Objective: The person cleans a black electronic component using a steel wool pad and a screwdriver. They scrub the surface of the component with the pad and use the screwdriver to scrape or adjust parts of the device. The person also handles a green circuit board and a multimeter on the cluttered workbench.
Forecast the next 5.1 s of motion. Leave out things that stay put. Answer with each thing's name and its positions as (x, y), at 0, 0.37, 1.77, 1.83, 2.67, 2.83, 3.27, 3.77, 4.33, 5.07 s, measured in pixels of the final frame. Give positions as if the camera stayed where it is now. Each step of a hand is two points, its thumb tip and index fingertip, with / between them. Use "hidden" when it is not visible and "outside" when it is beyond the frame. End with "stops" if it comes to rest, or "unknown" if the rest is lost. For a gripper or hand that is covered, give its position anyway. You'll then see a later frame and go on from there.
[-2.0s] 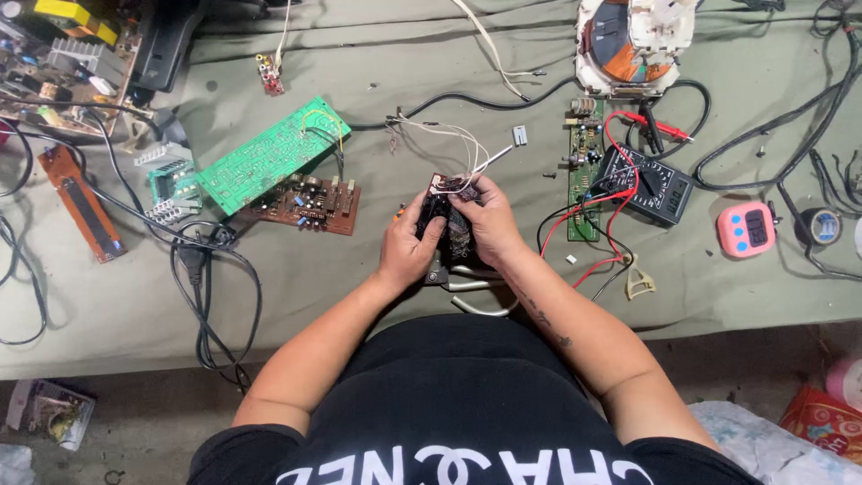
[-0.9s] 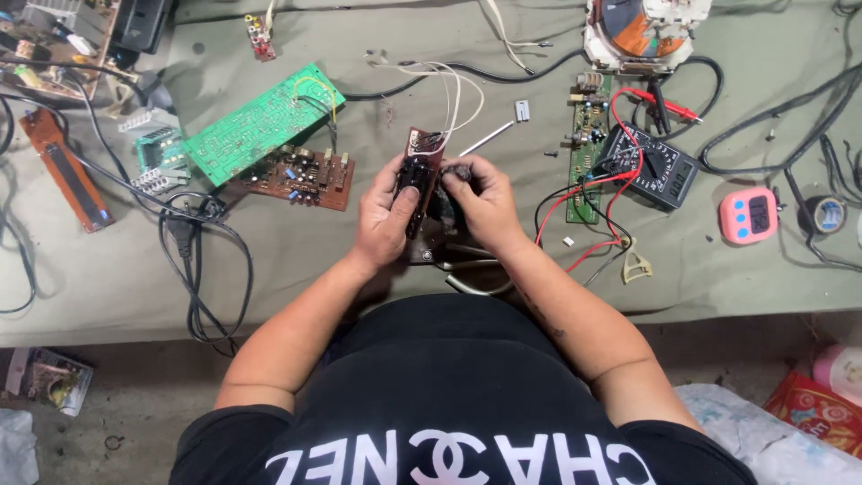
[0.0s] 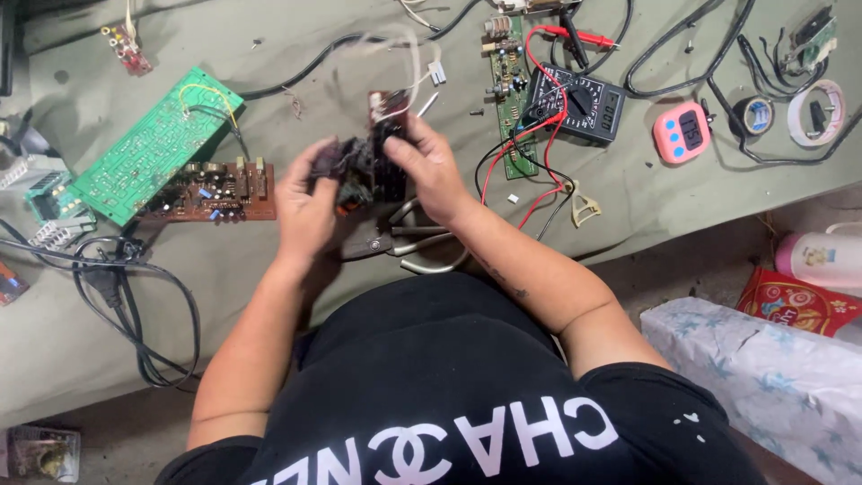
small brown circuit board with black sockets and white wires: (388, 145) (400, 144) (386, 142) (381, 152) (364, 176) (338, 152) (333, 161) (342, 165) stops
dark gray scrubbing pad: (339, 162) (373, 176) (385, 181) (380, 187) (339, 160) (307, 158) (289, 159) (293, 168) (294, 166) (300, 173)
left hand: (337, 168)/(337, 139) (355, 182)/(365, 148) (376, 167)/(376, 148) (367, 158)/(366, 141) (334, 143)/(337, 131) (284, 132)/(292, 118) (270, 132)/(286, 127) (260, 131)/(289, 138) (264, 130)/(290, 140) (269, 134)/(288, 131)
right hand: (389, 140)/(382, 118) (412, 125)/(409, 88) (386, 139)/(393, 90) (379, 148)/(387, 98) (356, 177)/(357, 121) (360, 184)/(355, 126) (358, 183)/(340, 171) (372, 176)/(349, 174) (367, 183)/(349, 177) (362, 185)/(346, 176)

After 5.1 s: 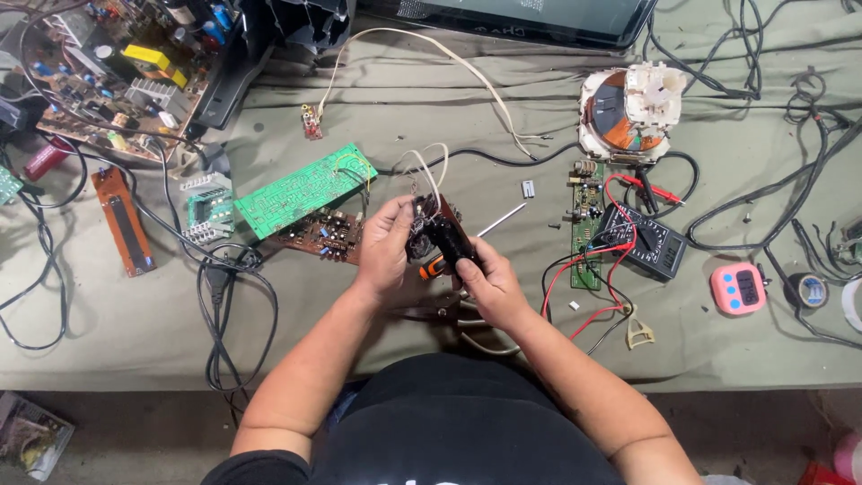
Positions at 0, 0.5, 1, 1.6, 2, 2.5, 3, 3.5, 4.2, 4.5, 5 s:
small brown circuit board with black sockets and white wires: (448, 237) (451, 238) (451, 239) (467, 245) (460, 239) (466, 244) (452, 217) (422, 199) (433, 210) (407, 179) (427, 195)
dark gray scrubbing pad: (419, 236) (422, 233) (419, 237) (421, 248) (422, 239) (413, 236) (455, 256) (468, 248) (486, 240) (458, 267) (483, 229)
left hand: (408, 202)/(422, 203) (419, 207)/(428, 197) (412, 199)/(420, 201) (424, 214)/(429, 223) (423, 209)/(430, 212) (412, 195)/(419, 195) (460, 232)/(461, 217) (418, 207)/(418, 208) (444, 218)/(437, 209) (413, 188)/(404, 182) (430, 210)/(430, 198)
right hand: (462, 258)/(449, 248) (463, 254)/(451, 251) (471, 247)/(449, 251) (488, 242)/(468, 255) (479, 239)/(461, 250) (488, 240)/(467, 250) (474, 224)/(458, 221) (457, 254)/(459, 236) (487, 223)/(478, 220) (442, 272)/(443, 255) (478, 225)/(481, 213)

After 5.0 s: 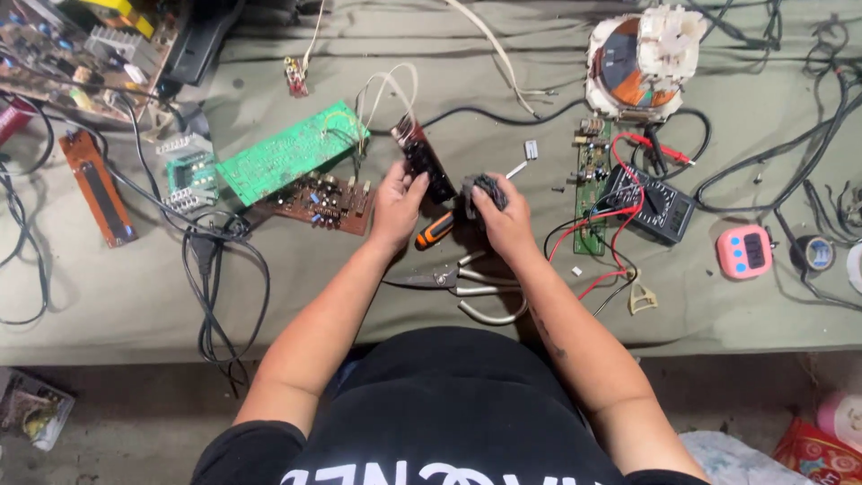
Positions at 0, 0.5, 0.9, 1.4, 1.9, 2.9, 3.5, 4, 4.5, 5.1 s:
small brown circuit board with black sockets and white wires: (423, 159) (424, 161) (420, 165) (421, 161) (438, 155) (436, 159) (445, 168) (444, 169) (444, 172) (441, 177)
dark gray scrubbing pad: (482, 194) (461, 201) (460, 196) (459, 194) (466, 182) (463, 189) (473, 192) (472, 195) (470, 198) (470, 204)
left hand: (426, 174)/(425, 162) (413, 169)/(420, 160) (412, 171)/(419, 163) (407, 168)/(414, 162) (433, 169)/(433, 158) (419, 172)/(424, 159) (436, 180)/(436, 157) stops
right hand: (477, 190)/(481, 178) (449, 194)/(445, 180) (447, 191)/(447, 177) (448, 196)/(449, 178) (462, 183)/(458, 167) (454, 172)/(459, 144) (465, 159)/(464, 149) (460, 161)/(463, 146) (464, 165)/(461, 141) (462, 160)/(459, 140)

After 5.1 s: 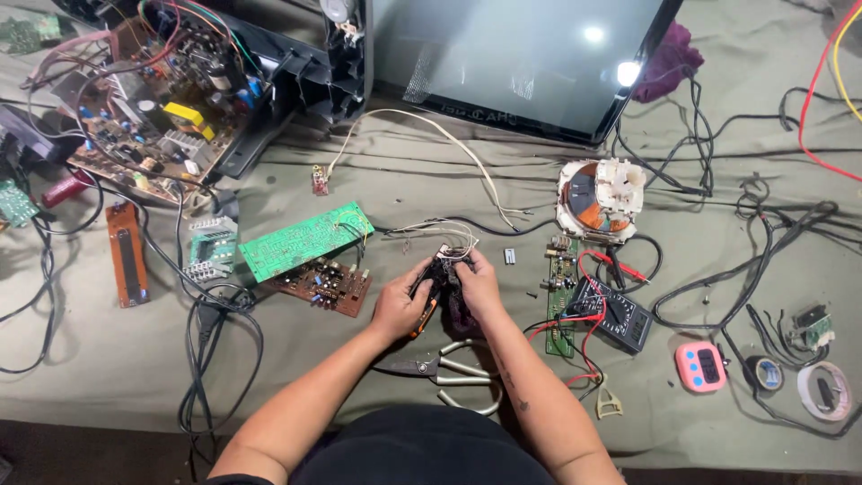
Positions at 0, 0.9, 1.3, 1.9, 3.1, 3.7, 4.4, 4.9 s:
small brown circuit board with black sockets and white wires: (435, 275) (435, 273) (435, 271) (438, 274) (438, 276) (311, 231) (284, 227) (284, 227)
left hand: (429, 281)/(435, 257) (431, 282)/(436, 258) (430, 280)/(436, 257) (433, 281)/(436, 258) (432, 281)/(437, 259) (271, 247)/(269, 223) (233, 230)/(217, 210) (144, 282)/(114, 267)
right hand: (455, 260)/(454, 243) (450, 265)/(450, 250) (453, 261)/(451, 248) (455, 268)/(453, 251) (459, 266)/(457, 248) (480, 270)/(477, 256) (478, 272)/(473, 261) (475, 272)/(471, 261)

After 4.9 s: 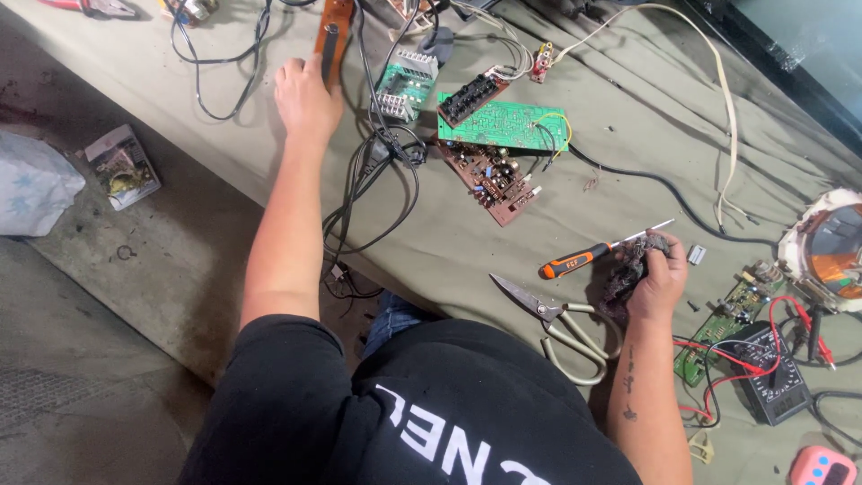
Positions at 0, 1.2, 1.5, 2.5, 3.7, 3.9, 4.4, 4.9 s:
dark gray scrubbing pad: (629, 271) (629, 271) (628, 268) (630, 262) (628, 263) (624, 266) (626, 265) (615, 284)
narrow circuit board with orange and green sides: (334, 40) (346, 66) stops
long black panel with purple knob: hidden hidden hidden outside outside outside outside (654, 235)
thin black looped cable: (222, 61) (280, 71) (282, 60) (297, 77) stops
left hand: (334, 86)/(316, 57) (293, 63)/(301, 61) (280, 24)/(284, 19) outside outside outside outside (575, 250)/(611, 279)

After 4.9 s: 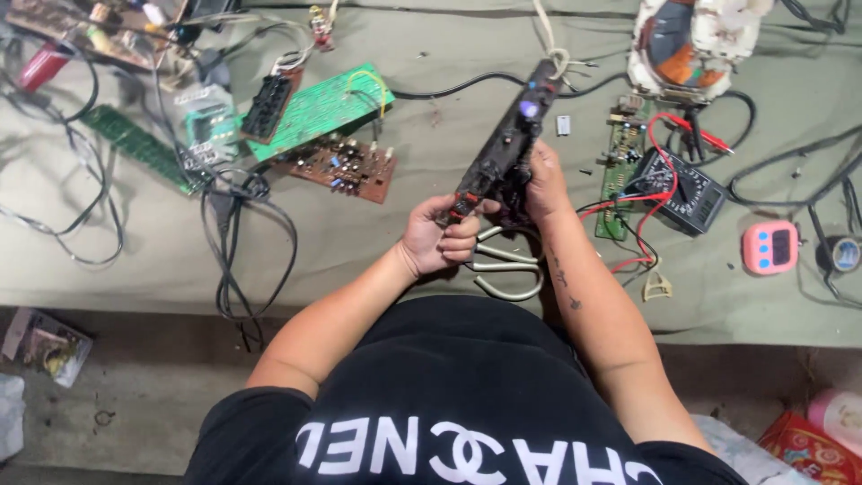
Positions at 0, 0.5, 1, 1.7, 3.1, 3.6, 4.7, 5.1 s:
dark gray scrubbing pad: (517, 195) (519, 183) (502, 200) (469, 254) (490, 227) (492, 237) (457, 235) (467, 247)
long black panel with purple knob: (504, 141) (513, 142) (481, 161) (438, 144) (504, 184) (506, 176) (499, 173) (505, 181)
left hand: (449, 196)/(493, 203) (480, 195)/(487, 186) (477, 170)/(482, 156) (439, 149)/(445, 145) (492, 247)/(482, 214) (488, 240)/(476, 237) (473, 188)/(475, 161) (478, 201)/(481, 175)
right hand: (522, 147)/(514, 145) (518, 147)/(514, 146) (492, 193)/(482, 167) (476, 249)/(471, 230) (500, 200)/(507, 177) (526, 176)/(509, 163) (495, 190)/(494, 170) (494, 191)/(495, 183)

